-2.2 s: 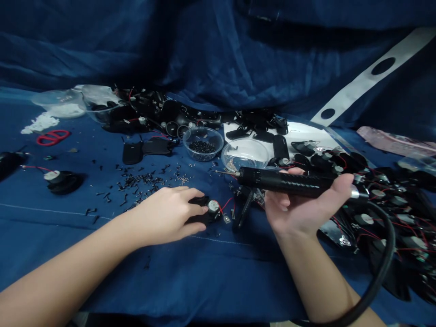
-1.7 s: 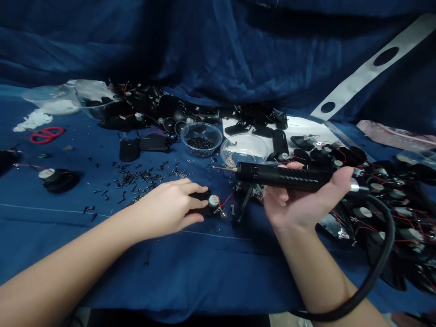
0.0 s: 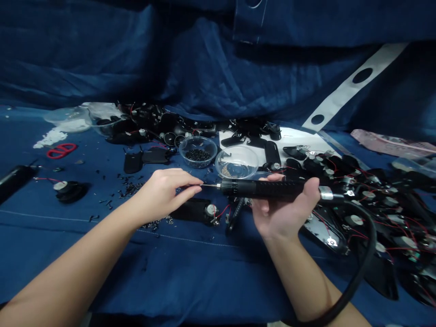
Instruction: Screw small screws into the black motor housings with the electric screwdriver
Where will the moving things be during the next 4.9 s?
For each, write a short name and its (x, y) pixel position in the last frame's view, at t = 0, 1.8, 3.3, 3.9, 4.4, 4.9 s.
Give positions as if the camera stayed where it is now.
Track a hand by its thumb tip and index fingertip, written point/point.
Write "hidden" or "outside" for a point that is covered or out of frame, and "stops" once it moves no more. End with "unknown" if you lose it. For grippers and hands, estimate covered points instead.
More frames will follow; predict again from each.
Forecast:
black electric screwdriver: (276, 190) (218, 167) (217, 175) (225, 176) hidden (257, 203)
black motor housing with flat handle: (198, 212) (208, 216) (204, 210) (205, 209) (210, 212) (170, 172)
left hand: (200, 188)/(203, 186) (209, 227)/(212, 202) (206, 223)/(206, 203) (207, 223)/(208, 204) (210, 228)/(212, 202) (182, 186)/(183, 165)
right hand: (325, 178)/(273, 180) (197, 174)/(205, 174) (202, 178)/(202, 168) (219, 183)/(209, 167) (317, 123)/(296, 131) unknown

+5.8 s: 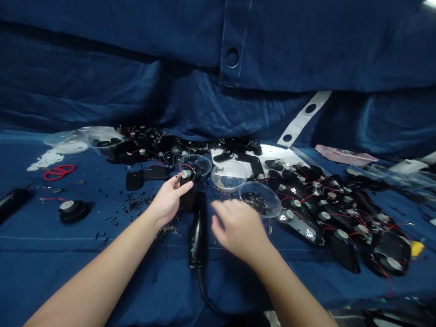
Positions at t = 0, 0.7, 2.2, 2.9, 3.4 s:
black motor housing with flat handle: (186, 186) (221, 202) (214, 196) (235, 212) (240, 217)
black motor housing with flat handle: hidden (251, 210) (254, 221) (265, 233) (283, 250)
left hand: (197, 182)/(193, 173) (215, 213)/(217, 194) (206, 209)/(212, 198) (226, 228)/(233, 201) (227, 234)/(244, 216)
right hand: (216, 219)/(212, 210) (248, 240)/(257, 214) (255, 232)/(262, 220) (243, 240)/(243, 238) (248, 245)/(247, 245)

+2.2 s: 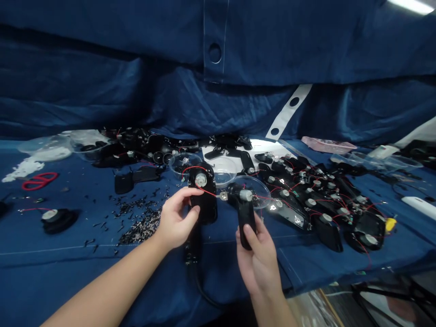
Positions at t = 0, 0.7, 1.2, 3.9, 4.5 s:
black electric screwdriver: (193, 245) (193, 245) (193, 245) (193, 245) (197, 218)
black motor housing with flat handle: (203, 193) (224, 205) (228, 210) hidden hidden
black motor housing with flat handle: (245, 213) (257, 223) (274, 237) hidden hidden
round black motor housing with red wire: (58, 220) hidden hidden (53, 222) (172, 194)
left hand: (196, 206)/(202, 194) (216, 222)/(221, 195) (217, 228)/(231, 208) (61, 213)/(55, 212) (180, 193)/(179, 187)
right hand: (244, 222)/(252, 211) (234, 232)/(235, 230) (238, 236)/(237, 236) (231, 230)/(221, 219) (209, 216)/(195, 210)

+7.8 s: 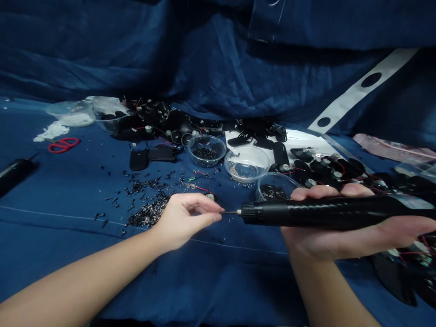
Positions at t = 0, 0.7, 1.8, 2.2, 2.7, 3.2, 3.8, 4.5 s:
black electric screwdriver: (334, 212) (298, 207) (299, 196) (299, 195) (298, 194) (299, 193) (306, 194) (306, 194)
left hand: (221, 217)/(221, 212) (219, 218)/(227, 210) (153, 183)/(153, 187) (180, 190)/(177, 193) (184, 198)/(191, 198) (198, 203)/(198, 203) (198, 205)/(200, 208) (199, 201)/(199, 203)
right hand: outside/(345, 187) (351, 196)/(295, 184) (327, 178)/(287, 179) (327, 178)/(286, 178) (325, 177)/(287, 177) (321, 176)/(285, 178) (333, 176)/(290, 178) (333, 176)/(290, 178)

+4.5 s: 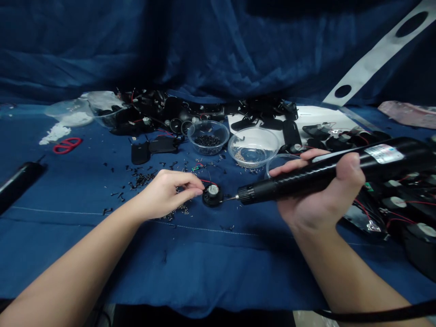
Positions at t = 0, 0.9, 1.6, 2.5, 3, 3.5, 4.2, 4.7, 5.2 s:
black electric screwdriver: (326, 173) (331, 173) (337, 173) (337, 173) (335, 175) (338, 175) (341, 175) stops
left hand: (202, 191)/(203, 192) (200, 196)/(203, 198) (210, 207)/(213, 209) (212, 204)/(211, 208) (195, 199)/(189, 202) (193, 198)/(179, 202) (211, 186)/(204, 190) (215, 186)/(213, 181) (201, 181)/(201, 165)
right hand: (361, 148)/(304, 157) (371, 147)/(309, 156) (377, 147)/(314, 156) (384, 148)/(316, 155) (381, 148)/(315, 156) (383, 149)/(315, 156) stops

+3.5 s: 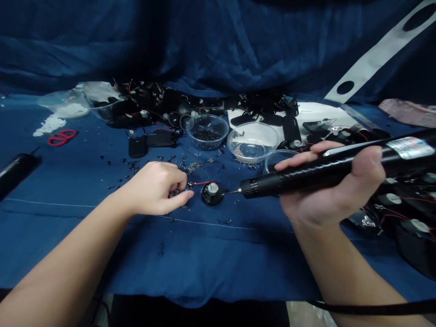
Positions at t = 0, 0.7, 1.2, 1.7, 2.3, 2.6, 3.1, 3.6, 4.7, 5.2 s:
black electric screwdriver: (337, 169) (340, 169) (339, 169) (342, 169) (342, 171) (343, 171) (350, 168) (352, 167) (360, 165) (361, 164)
left hand: (190, 193)/(176, 196) (209, 180)/(202, 185) (213, 181)/(211, 175) (199, 175)/(199, 159) (193, 176)/(197, 176) (191, 178)/(196, 177) (209, 213)/(215, 205) (211, 208)/(217, 201) (218, 193)/(222, 187) (211, 185)/(210, 187)
right hand: (385, 142)/(315, 150) (389, 144)/(320, 150) (385, 144)/(318, 149) (386, 144)/(318, 149) (387, 146)/(320, 149) (389, 146)/(319, 150) (403, 142)/(328, 147) (404, 143)/(330, 147) (414, 136)/(337, 145) (419, 136)/(339, 144)

